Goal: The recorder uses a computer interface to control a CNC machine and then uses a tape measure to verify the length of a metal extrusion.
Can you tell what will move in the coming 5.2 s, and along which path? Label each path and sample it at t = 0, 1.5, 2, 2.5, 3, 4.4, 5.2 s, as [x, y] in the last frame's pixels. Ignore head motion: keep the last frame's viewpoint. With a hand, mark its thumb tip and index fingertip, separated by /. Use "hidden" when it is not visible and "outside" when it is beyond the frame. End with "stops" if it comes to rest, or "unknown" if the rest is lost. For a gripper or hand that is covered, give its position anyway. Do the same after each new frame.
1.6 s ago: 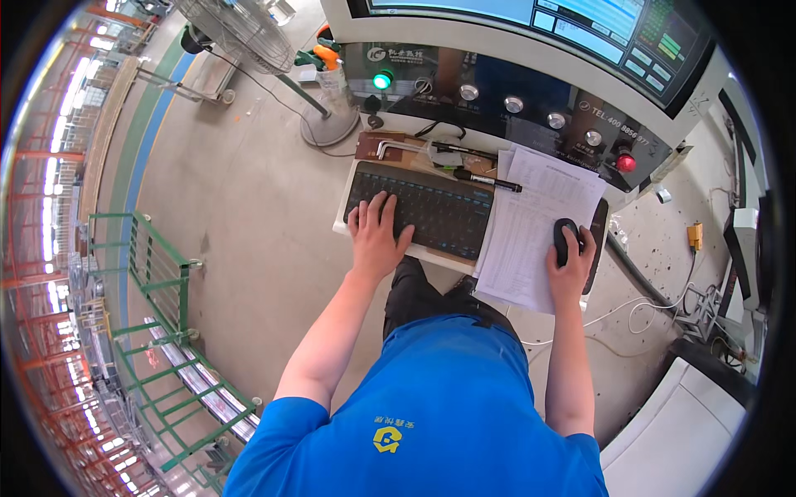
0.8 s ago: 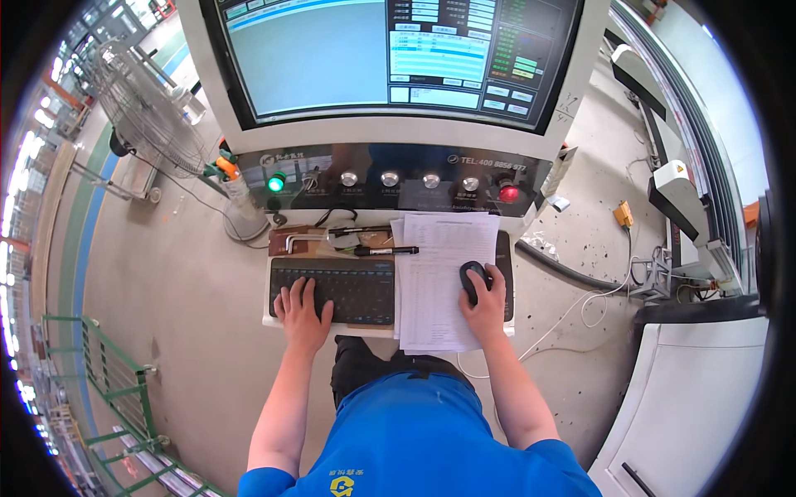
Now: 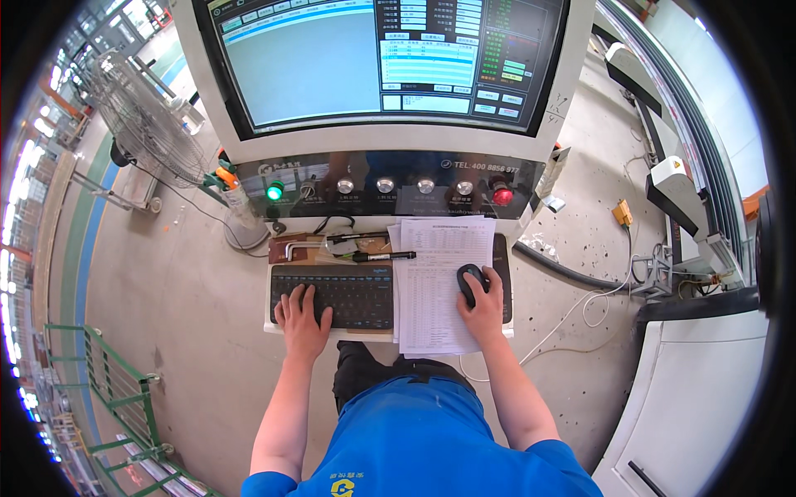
left hand: [327, 312]/[310, 288] [311, 310]/[292, 289] [318, 307]/[297, 286] [309, 312]/[290, 290] [307, 307]/[287, 285] [279, 306]/[262, 299] [281, 306]/[264, 299]

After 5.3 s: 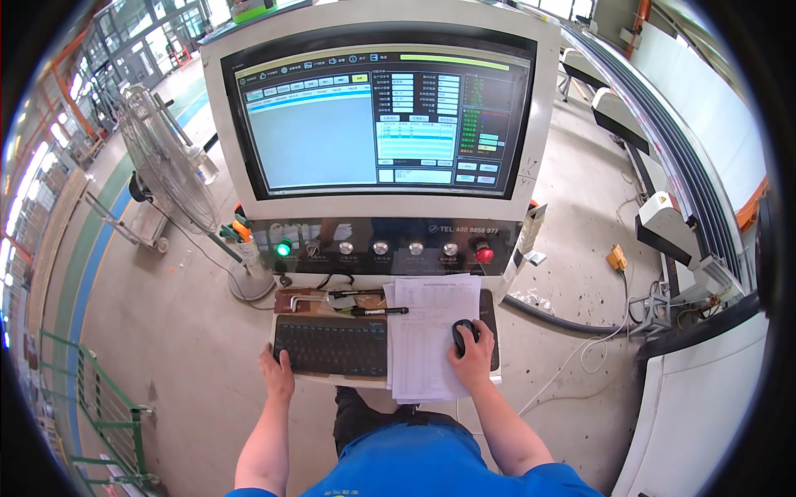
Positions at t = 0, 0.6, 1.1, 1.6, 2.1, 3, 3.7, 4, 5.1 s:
left hand: [283, 353]/[267, 345] [283, 353]/[266, 345] [284, 353]/[268, 345] [373, 368]/[363, 341] [380, 360]/[366, 335] [285, 345]/[269, 335] stops

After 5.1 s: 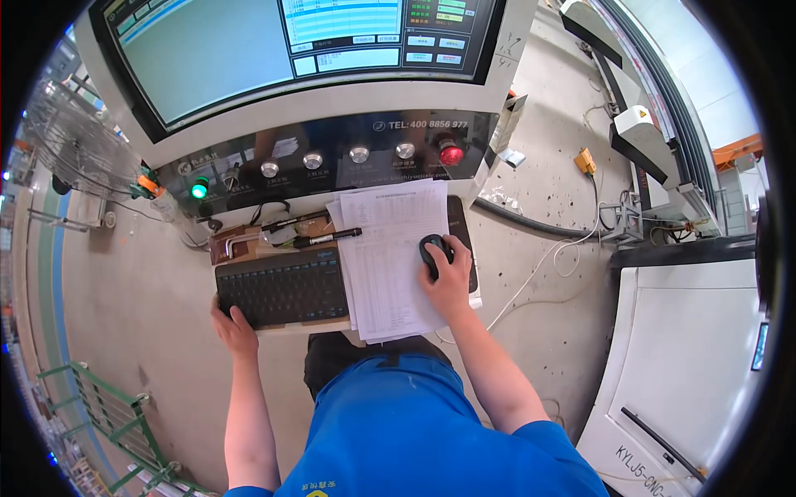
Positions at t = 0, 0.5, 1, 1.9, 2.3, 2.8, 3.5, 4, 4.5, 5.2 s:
left hand: [234, 306]/[216, 296] [234, 305]/[217, 295] [236, 305]/[219, 295] [420, 215]/[410, 219] [452, 139]/[463, 163] [443, 138]/[452, 157] [460, 158]/[428, 155] [384, 225]/[363, 218] [209, 310]/[211, 313] [221, 315]/[221, 313]

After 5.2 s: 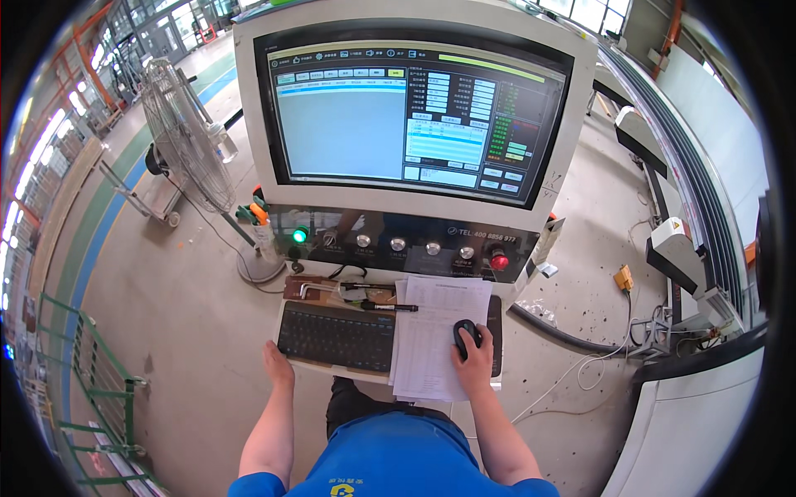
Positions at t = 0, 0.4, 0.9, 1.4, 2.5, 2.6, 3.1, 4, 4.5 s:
left hand: [269, 342]/[267, 341] [270, 342]/[268, 341] [269, 342]/[269, 341] [263, 343]/[271, 342] [240, 330]/[265, 332] stops

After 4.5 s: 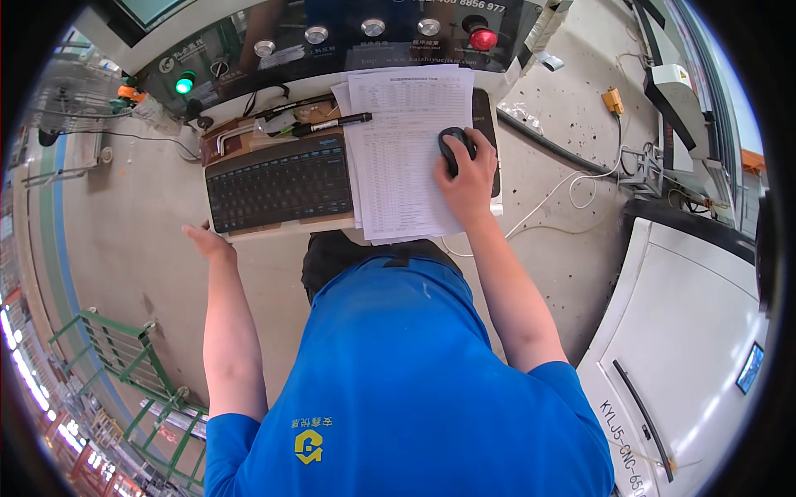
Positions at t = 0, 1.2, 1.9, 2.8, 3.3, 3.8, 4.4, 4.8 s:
hex key set in green holder: [286, 112] [286, 112] [286, 112] [286, 112] [286, 112] [264, 120] [232, 213] [436, 281]
small clear plastic packet: [279, 122] [279, 122] [279, 122] [279, 122] [279, 122] [271, 147] [260, 193] [428, 253]
left hand: [186, 228]/[212, 214] [188, 229]/[214, 218] [189, 227]/[216, 217] [197, 239]/[219, 226] [268, 160]/[248, 141] [273, 135]/[247, 110] [257, 214]/[241, 162] [429, 295]/[448, 245]
right hand: [447, 161]/[448, 140] [443, 165]/[447, 144] [443, 163]/[448, 141] [475, 137]/[483, 126] [316, 143]/[320, 123] [274, 133]/[287, 115] [248, 200]/[257, 173] [439, 264]/[435, 244]

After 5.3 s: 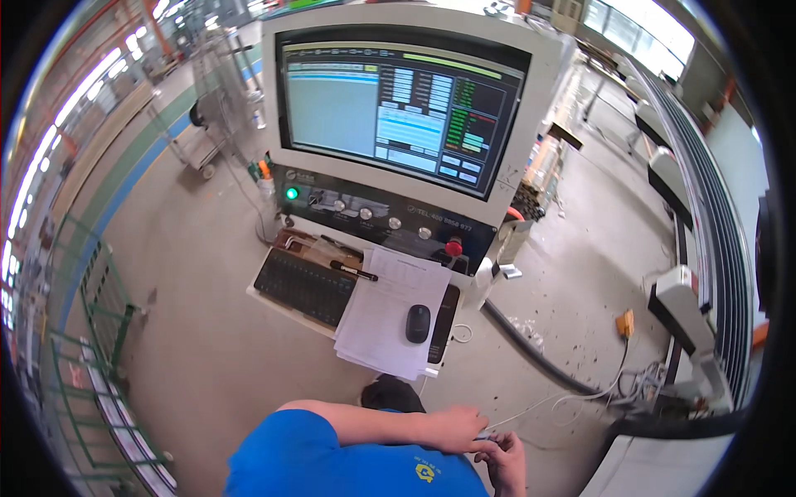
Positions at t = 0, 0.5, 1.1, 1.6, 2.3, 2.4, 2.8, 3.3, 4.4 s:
hex key set in green holder: [479, 439] [506, 394] [508, 357] [619, 264] [669, 200] [673, 194] [681, 181] [684, 169] [686, 171]
small clear plastic packet: [489, 439] [527, 397] [528, 356] [653, 305] [704, 258] [706, 250] hidden hidden hidden
long dark grey metal extrusion: [691, 216] [691, 216] [691, 216] [691, 216] [691, 216] [691, 216] [690, 174] [681, 157] [677, 164]
left hand: [489, 450]/[474, 430] [513, 406]/[506, 395] [517, 359]/[502, 362] [616, 301]/[609, 299] [668, 202]/[664, 204] [672, 197]/[668, 198] [681, 187]/[678, 189] [686, 173]/[682, 174] [688, 174]/[683, 177]
right hand: [486, 442]/[495, 440] [543, 398]/[551, 395] [537, 352]/[541, 346] [644, 306]/[638, 310] [700, 254]/[700, 262] [702, 248]/[704, 254] [694, 227]/[703, 235] [701, 228]/[701, 230] [702, 224]/[701, 230]

